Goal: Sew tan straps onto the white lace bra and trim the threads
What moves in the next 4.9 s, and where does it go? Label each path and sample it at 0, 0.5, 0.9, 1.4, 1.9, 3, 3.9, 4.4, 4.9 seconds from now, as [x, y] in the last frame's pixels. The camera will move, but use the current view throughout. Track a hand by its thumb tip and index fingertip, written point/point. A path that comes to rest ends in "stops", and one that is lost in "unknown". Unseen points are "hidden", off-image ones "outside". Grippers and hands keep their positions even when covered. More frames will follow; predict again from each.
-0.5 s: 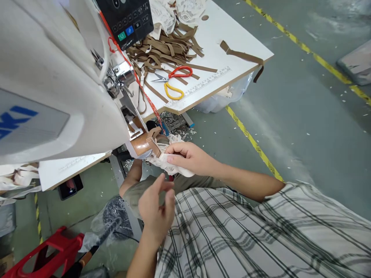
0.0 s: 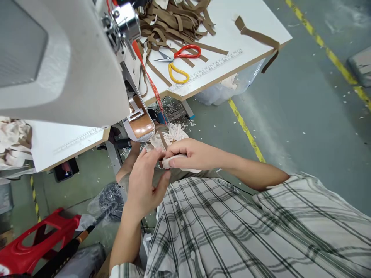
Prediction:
white lace bra with tan straps: [165, 148] [163, 156] [161, 160] [159, 160] [157, 160] stops
left hand: [166, 172]/[164, 150] [159, 175]/[159, 177] [158, 181]/[163, 187] [157, 180]/[162, 188] [156, 181]/[161, 190] [161, 175]/[163, 173] stops
right hand: [166, 164]/[172, 168] [167, 171]/[171, 172] [167, 175]/[170, 177] [166, 176]/[166, 179] [164, 175]/[162, 178] [165, 168]/[166, 173] stops

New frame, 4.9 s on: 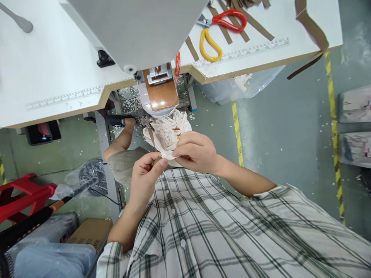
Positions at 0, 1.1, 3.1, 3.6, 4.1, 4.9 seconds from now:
white lace bra with tan straps: [165, 141] [164, 143] [185, 139] [184, 140] [175, 154] [170, 143]
left hand: [165, 159]/[167, 158] [163, 160]/[164, 154] [167, 154]/[166, 154] [168, 154]/[166, 150] [159, 168]/[161, 173] [153, 169]/[153, 174]

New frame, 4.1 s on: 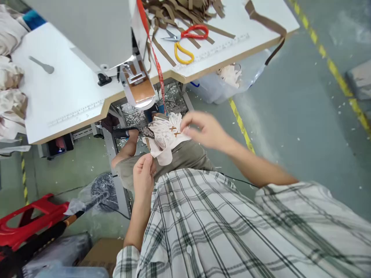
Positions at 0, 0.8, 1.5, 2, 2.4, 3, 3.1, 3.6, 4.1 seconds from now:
white lace bra with tan straps: [166, 141] [168, 141] [168, 144] [167, 148] [163, 150] [161, 156] [160, 158] [161, 154] [162, 153]
small thread snips on a red cord: hidden hidden hidden hidden hidden [179, 119] [196, 130] [205, 123] [162, 142]
left hand: [152, 154]/[156, 161] [153, 164]/[154, 171] [156, 166]/[157, 162] [154, 172]/[156, 168] [152, 173]/[156, 173] [147, 174]/[151, 178] [148, 175]/[152, 177] [151, 174]/[153, 171] [155, 171]/[159, 173]
right hand: [180, 136]/[177, 133] [173, 140]/[172, 132] [179, 141]/[178, 134] [178, 142]/[177, 136] [178, 112]/[176, 115] [179, 94]/[172, 95] [186, 103]/[179, 102] [210, 116]/[209, 122] [169, 169]/[166, 150]

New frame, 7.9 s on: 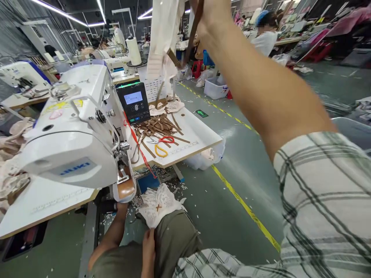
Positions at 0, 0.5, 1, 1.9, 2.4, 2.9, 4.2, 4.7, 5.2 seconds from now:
white lace bra with tan straps: hidden hidden [168, 211] [152, 232] [155, 232] [157, 239] [158, 262] [156, 254] [160, 250]
left hand: [156, 223]/[157, 227] [200, 219]/[176, 187] outside/[120, 276] outside outside [163, 254]/[161, 244] [151, 259]/[155, 260] [147, 258]/[153, 250] [152, 265]/[153, 263]

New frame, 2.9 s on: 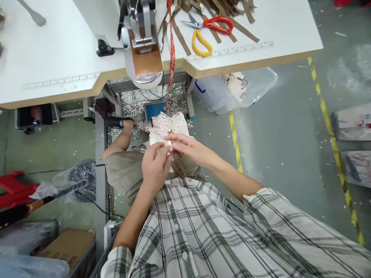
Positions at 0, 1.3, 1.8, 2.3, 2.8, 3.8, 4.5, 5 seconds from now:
white lace bra with tan straps: [167, 143] [166, 159] [163, 154] [167, 152] [170, 140] [155, 144] [156, 140] [156, 141]
scissors with red and yellow handles: [206, 32] [206, 32] [206, 32] [206, 32] [206, 32] [217, 22] [170, 157] [168, 157]
left hand: [170, 155]/[171, 147] [159, 155]/[161, 157] [154, 154]/[160, 151] [159, 159]/[159, 159] [150, 150]/[156, 160] [141, 156]/[144, 157] [145, 154]/[148, 153] [144, 156]/[147, 153]
right hand: [171, 145]/[164, 140] [162, 148]/[162, 151] [156, 169]/[158, 152] [161, 154]/[161, 152] [155, 153]/[151, 153] [204, 31]/[231, 8] [177, 171]/[163, 149] [171, 168]/[160, 148]

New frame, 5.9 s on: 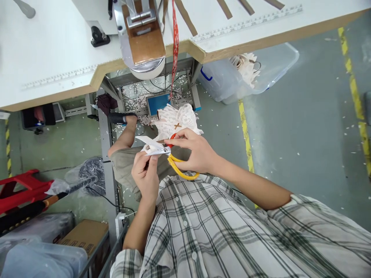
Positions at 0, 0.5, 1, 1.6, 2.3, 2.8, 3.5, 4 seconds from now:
white lace bra with tan straps: [163, 135] [166, 134] [165, 134] [162, 135] [141, 139] [138, 140] [159, 133] [160, 132]
scissors with red and yellow handles: [176, 153] [176, 153] [176, 154] [200, 115] outside stops
left hand: [154, 154]/[157, 153] [155, 155]/[158, 153] [155, 154]/[158, 154] [146, 154]/[147, 153] [117, 148]/[122, 149] [113, 145]/[111, 144] [135, 139]/[135, 136] [140, 140]/[139, 137]
right hand: [172, 160]/[163, 142] [173, 160]/[165, 143] [173, 161]/[165, 143] [197, 122]/[195, 104] [157, 59]/[157, 75] unknown

